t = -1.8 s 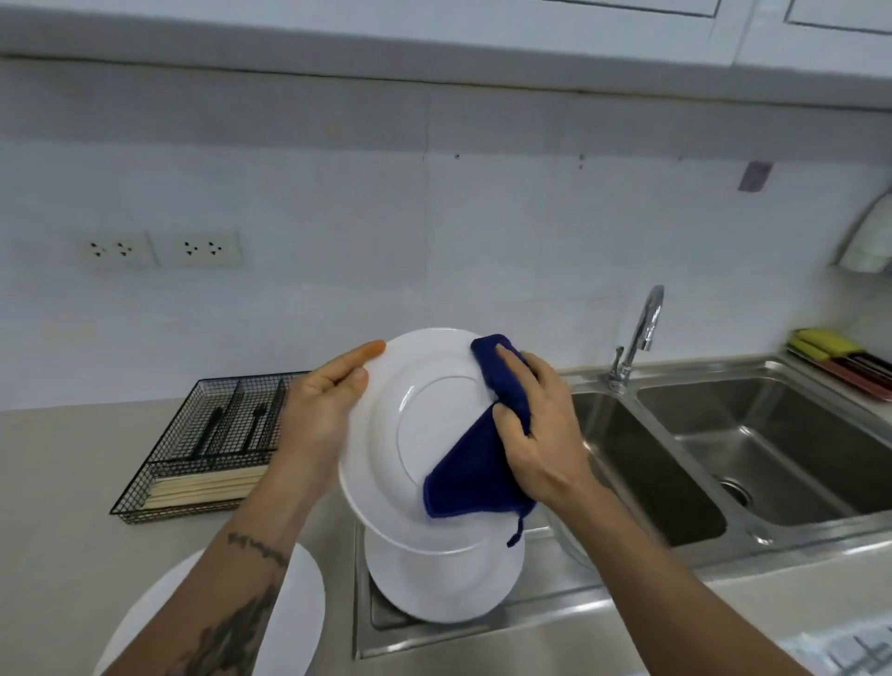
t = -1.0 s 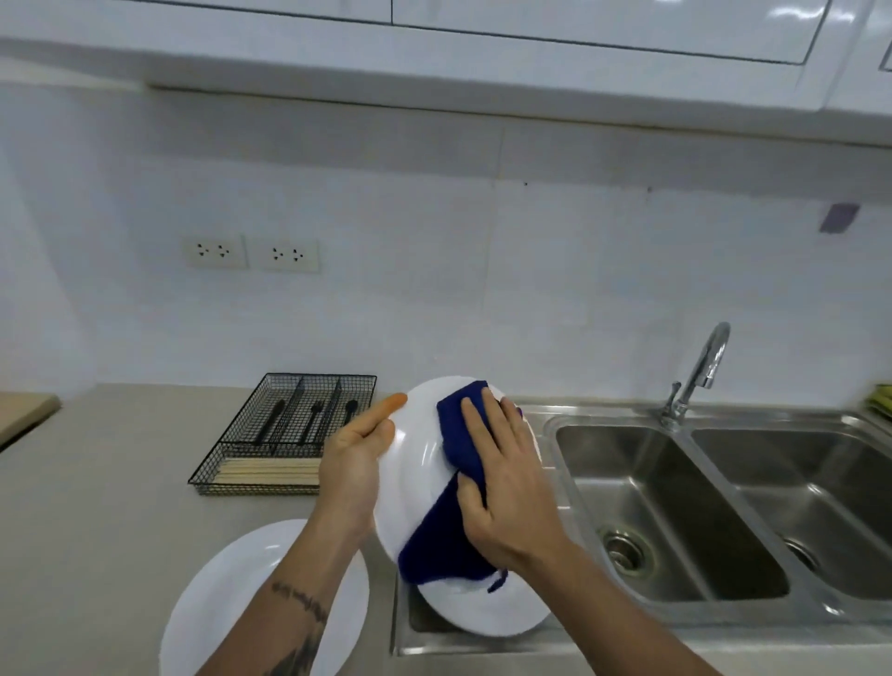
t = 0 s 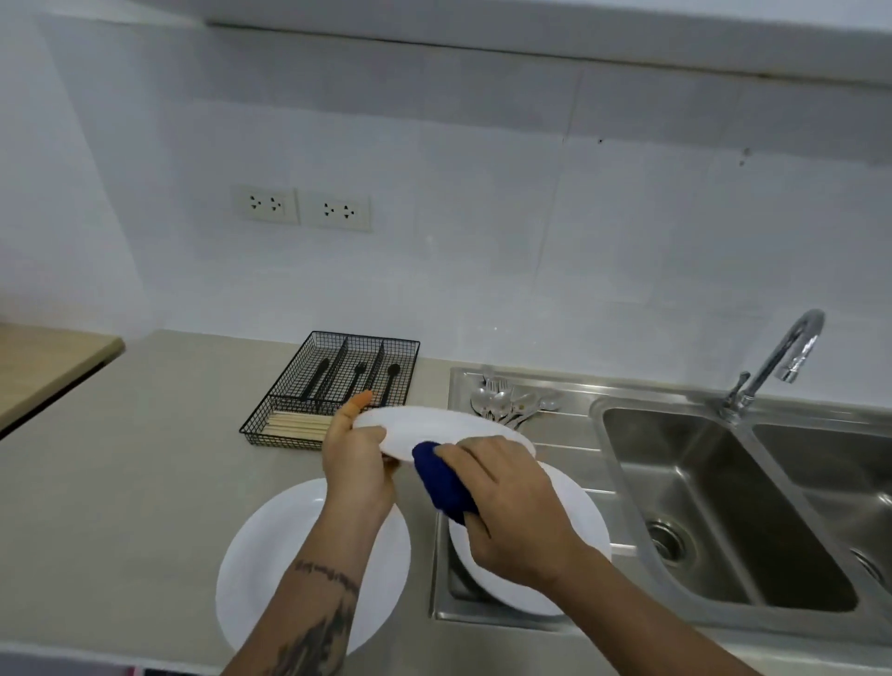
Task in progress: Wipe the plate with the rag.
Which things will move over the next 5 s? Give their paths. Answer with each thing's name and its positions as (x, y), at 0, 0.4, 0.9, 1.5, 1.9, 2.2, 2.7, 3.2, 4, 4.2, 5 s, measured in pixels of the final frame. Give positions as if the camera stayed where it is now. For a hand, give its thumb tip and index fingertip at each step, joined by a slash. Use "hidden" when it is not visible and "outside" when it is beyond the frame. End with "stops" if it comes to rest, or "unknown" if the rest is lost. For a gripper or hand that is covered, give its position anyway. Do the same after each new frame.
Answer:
dark blue rag: (442, 481) (497, 506) (407, 487) (373, 590) (412, 550) (427, 546) (499, 518) (584, 526) (596, 527) (580, 528) (548, 485)
white plate: (440, 433) (427, 475) (411, 501) (320, 563) (305, 562) (315, 563) (306, 560) stops
white plate: (531, 537) (531, 537) (531, 537) (531, 537) (531, 537) (531, 537) (531, 537) (552, 527) (563, 522) (557, 517) (540, 484)
left hand: (384, 435)/(374, 394) (351, 455)/(351, 414) (323, 489)/(320, 447) (218, 583)/(216, 542) (202, 594)/(200, 547) (217, 602)/(212, 559) (362, 520)/(369, 488) (473, 528)/(452, 493) (466, 510)/(454, 471) (459, 508)/(446, 468) (467, 456)/(468, 417)
right hand: (460, 509)/(440, 451) (487, 458)/(460, 432) (385, 519)/(405, 443) (395, 600)/(361, 568) (433, 570)/(405, 527) (447, 570)/(422, 526) (516, 543)/(492, 501) (613, 549)/(579, 511) (624, 548)/(589, 514) (604, 548)/(573, 511) (551, 518)/(547, 462)

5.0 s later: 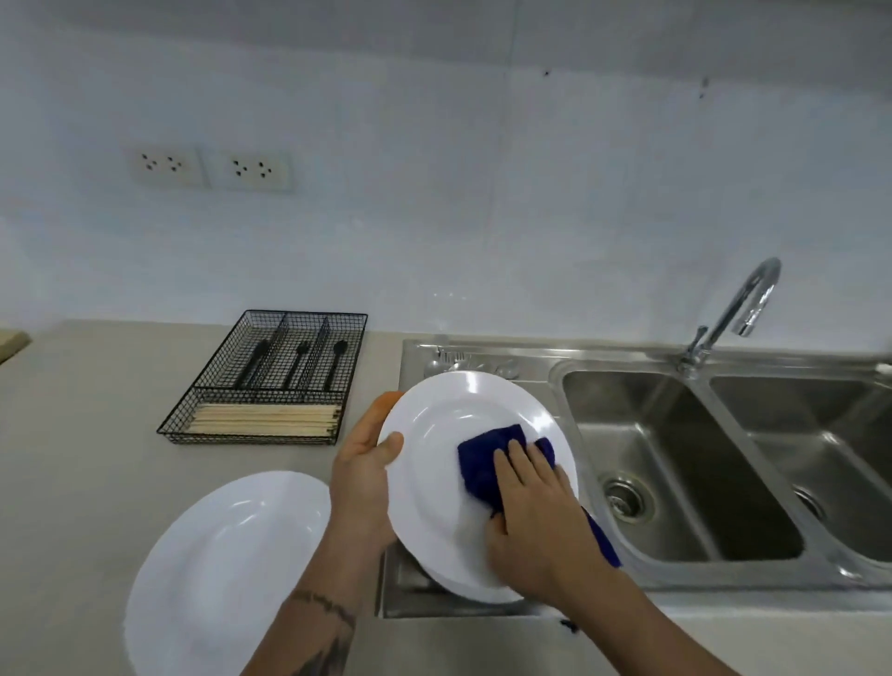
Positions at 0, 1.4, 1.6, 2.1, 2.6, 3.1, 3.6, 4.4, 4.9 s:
dark blue rag: (495, 467) (481, 436) (483, 453) (510, 479) (458, 423) (503, 384) (517, 393) (471, 408) (541, 393)
white plate: (474, 478) (472, 465) (477, 495) (488, 468) (483, 422) (515, 433) (495, 412) (448, 355) (463, 367)
left hand: (405, 443)/(404, 400) (391, 404)/(385, 361) (417, 385)/(432, 350) (422, 401)/(421, 357) (420, 382)/(421, 340) (458, 393)/(461, 348) (438, 379)/(440, 336) (382, 336)/(366, 302) (401, 332)/(423, 282)
right hand: (497, 504)/(494, 442) (485, 385)/(501, 333) (476, 398)/(478, 335) (525, 445)/(554, 382) (449, 468)/(440, 395) (504, 399)/(512, 343) (524, 421)/(522, 370) (496, 433)/(466, 394) (535, 397)/(518, 355)

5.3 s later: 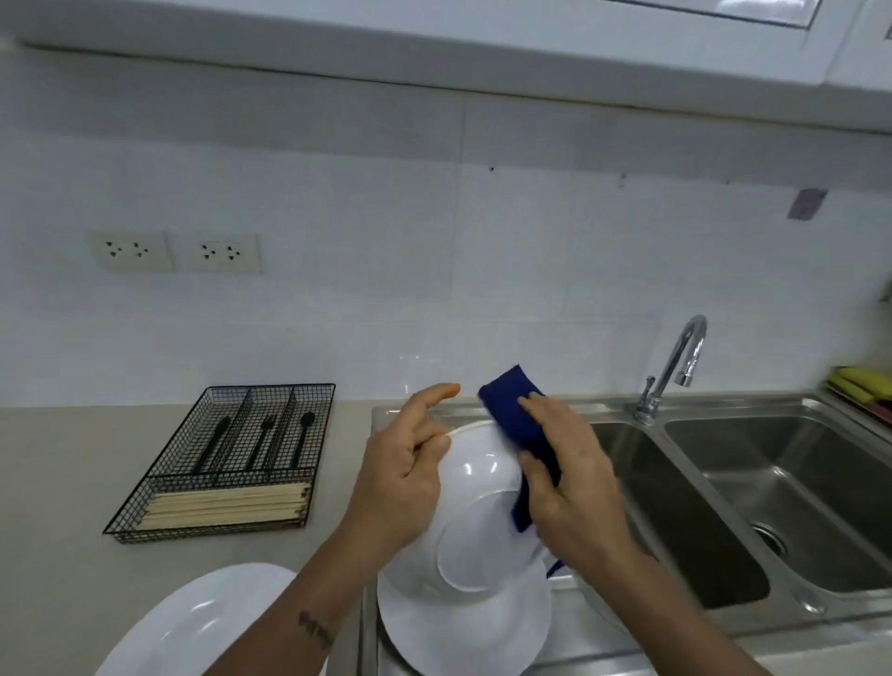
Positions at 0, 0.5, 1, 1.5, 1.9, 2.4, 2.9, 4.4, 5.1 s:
dark blue rag: (521, 429) (471, 506) (469, 471) (521, 481) (530, 475) (500, 487) (445, 487) (522, 499) (473, 480)
white plate: (470, 513) (469, 524) (462, 485) (487, 494) (495, 492) (483, 490) (488, 484) (482, 474) (469, 491)
left hand: (438, 434)/(457, 387) (425, 432)/(433, 393) (401, 422)/(405, 394) (408, 422)/(426, 389) (428, 423)/(441, 400) (411, 436)/(421, 405) (409, 436)/(408, 392) (391, 416)/(401, 387) (392, 430)/(401, 400)
right hand: (527, 453)/(520, 398) (485, 507)/(470, 434) (465, 454)/(500, 381) (527, 430)/(537, 370) (539, 453)/(551, 391) (519, 466)/(518, 406) (445, 490)/(441, 422) (544, 475)/(558, 411) (479, 513)/(472, 432)

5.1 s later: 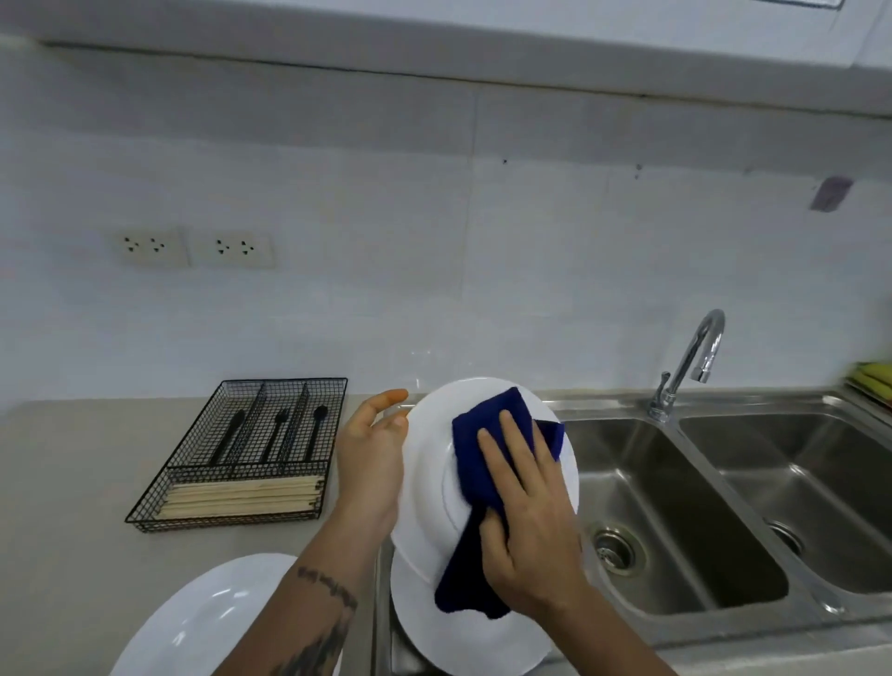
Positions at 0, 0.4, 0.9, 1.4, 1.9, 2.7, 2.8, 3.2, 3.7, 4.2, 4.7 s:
dark blue rag: (485, 474) (503, 468) (485, 431) (505, 515) (410, 487) (344, 598) (357, 589) (385, 599) (444, 571) (550, 547) (598, 544)
white plate: (481, 485) (468, 478) (443, 420) (432, 464) (401, 504) (244, 657) (243, 666) (238, 673) outside stops
white plate: (470, 616) (470, 616) (470, 616) (470, 616) (470, 616) (470, 616) (470, 616) (470, 616) (470, 616) (486, 582) (511, 570)
left hand: (404, 424)/(413, 393) (422, 412)/(436, 386) (400, 389)/(401, 372) (365, 442)/(359, 398) (316, 472)/(302, 432) outside/(89, 654) outside/(90, 668) outside (158, 661)/(160, 615) (421, 578)/(399, 536) (421, 562)/(401, 526)
right hand: (491, 507)/(484, 426) (529, 431)/(532, 371) (501, 440)/(474, 394) (500, 476)/(484, 430) (399, 529)/(408, 449) (351, 598)/(315, 555) (362, 585)/(327, 548) (388, 583)/(352, 544) (444, 535)/(413, 497) (555, 524)/(524, 483) (594, 525)/(560, 491)

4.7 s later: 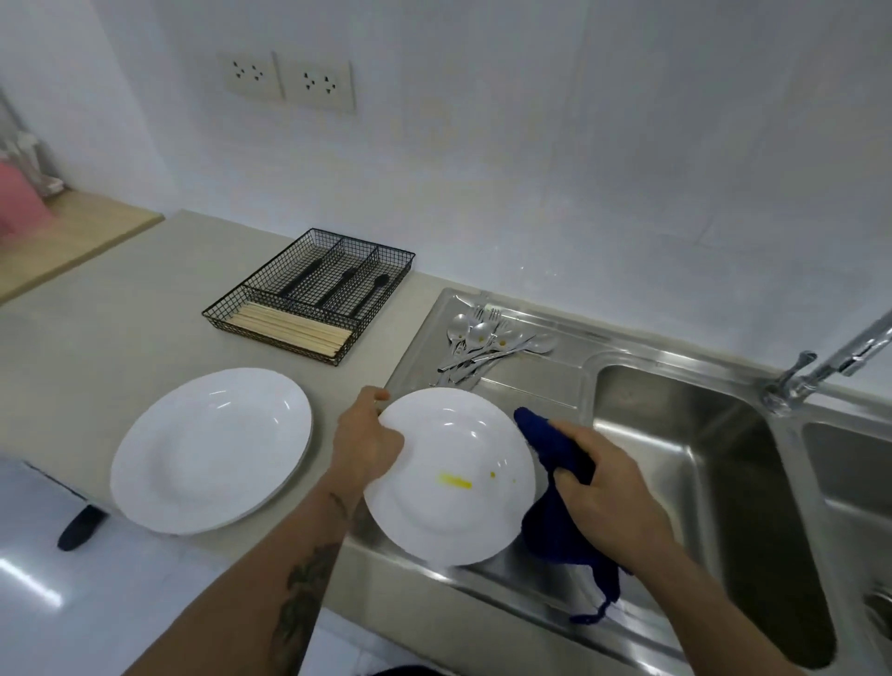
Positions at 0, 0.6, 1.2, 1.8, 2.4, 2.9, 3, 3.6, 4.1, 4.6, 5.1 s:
dark blue rag: (557, 495) (516, 495) (429, 415) (411, 402) (380, 391) (386, 348) (396, 349) (359, 342) (381, 319) (413, 376) (447, 364)
white plate: (450, 475) (445, 469) (378, 418) (282, 401) (285, 378) (302, 278) (287, 287) (265, 352) (276, 373) (304, 389) (336, 349)
left hand: (390, 435)/(388, 398) (390, 433)/(392, 401) (342, 364)/(341, 323) (278, 341)/(270, 299) (279, 316)/(274, 282) (298, 254)/(283, 225) (294, 245)/(273, 209) (343, 253)/(336, 165) (328, 266)/(316, 208) (321, 272)/(338, 235) (312, 261)/(304, 227)
right hand: (565, 476)/(539, 425) (523, 488)/(496, 442) (403, 450)/(433, 386) (388, 426)/(427, 375) (365, 392)/(404, 350) (400, 368)/(372, 326) (416, 357)/(378, 320) (371, 309)/(407, 242) (371, 328)/(403, 245) (410, 327)/(445, 231) (457, 349)/(503, 274)

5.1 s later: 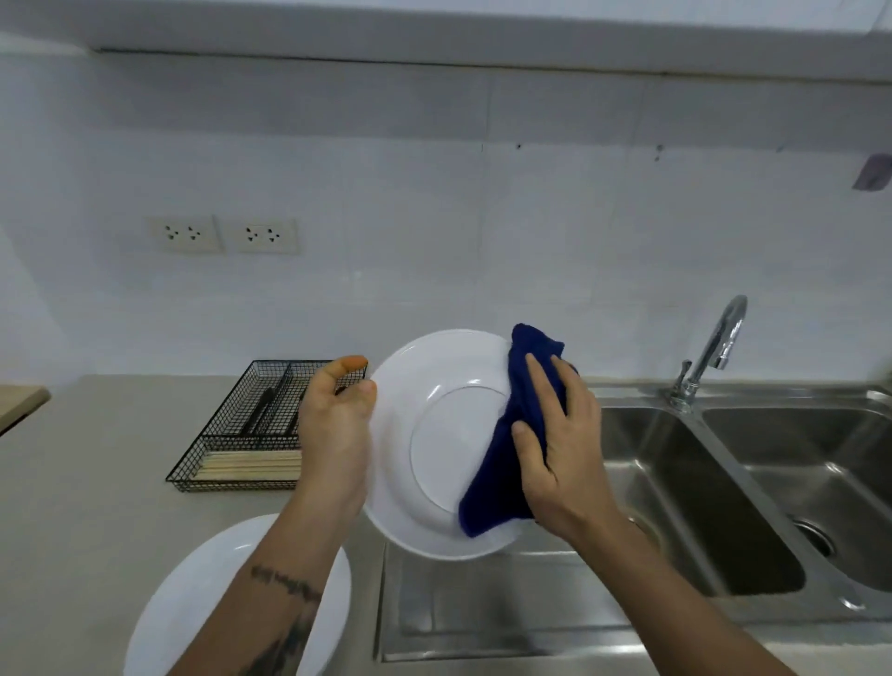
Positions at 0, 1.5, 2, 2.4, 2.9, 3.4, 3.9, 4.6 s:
dark blue rag: (513, 435) (521, 440) (476, 464) (489, 470) (428, 453) (345, 558) (380, 566) (402, 572)
white plate: (460, 443) (451, 433) (414, 425) (438, 480) (412, 488) (305, 555) (239, 602) (243, 619)
left hand: (368, 386)/(365, 359) (392, 375)/(393, 345) (361, 386)/(350, 366) (365, 437)/(354, 392) (333, 446)/(324, 407) (198, 557)/(191, 522) (120, 643)/(121, 609) (137, 671)/(127, 630)
right hand: (521, 420)/(530, 358) (529, 387)/(522, 353) (476, 445)/(453, 429) (499, 423)/(485, 393) (425, 492)/(428, 425) (373, 570)/(328, 542) (393, 549)/(353, 530) (412, 553)/(378, 530)

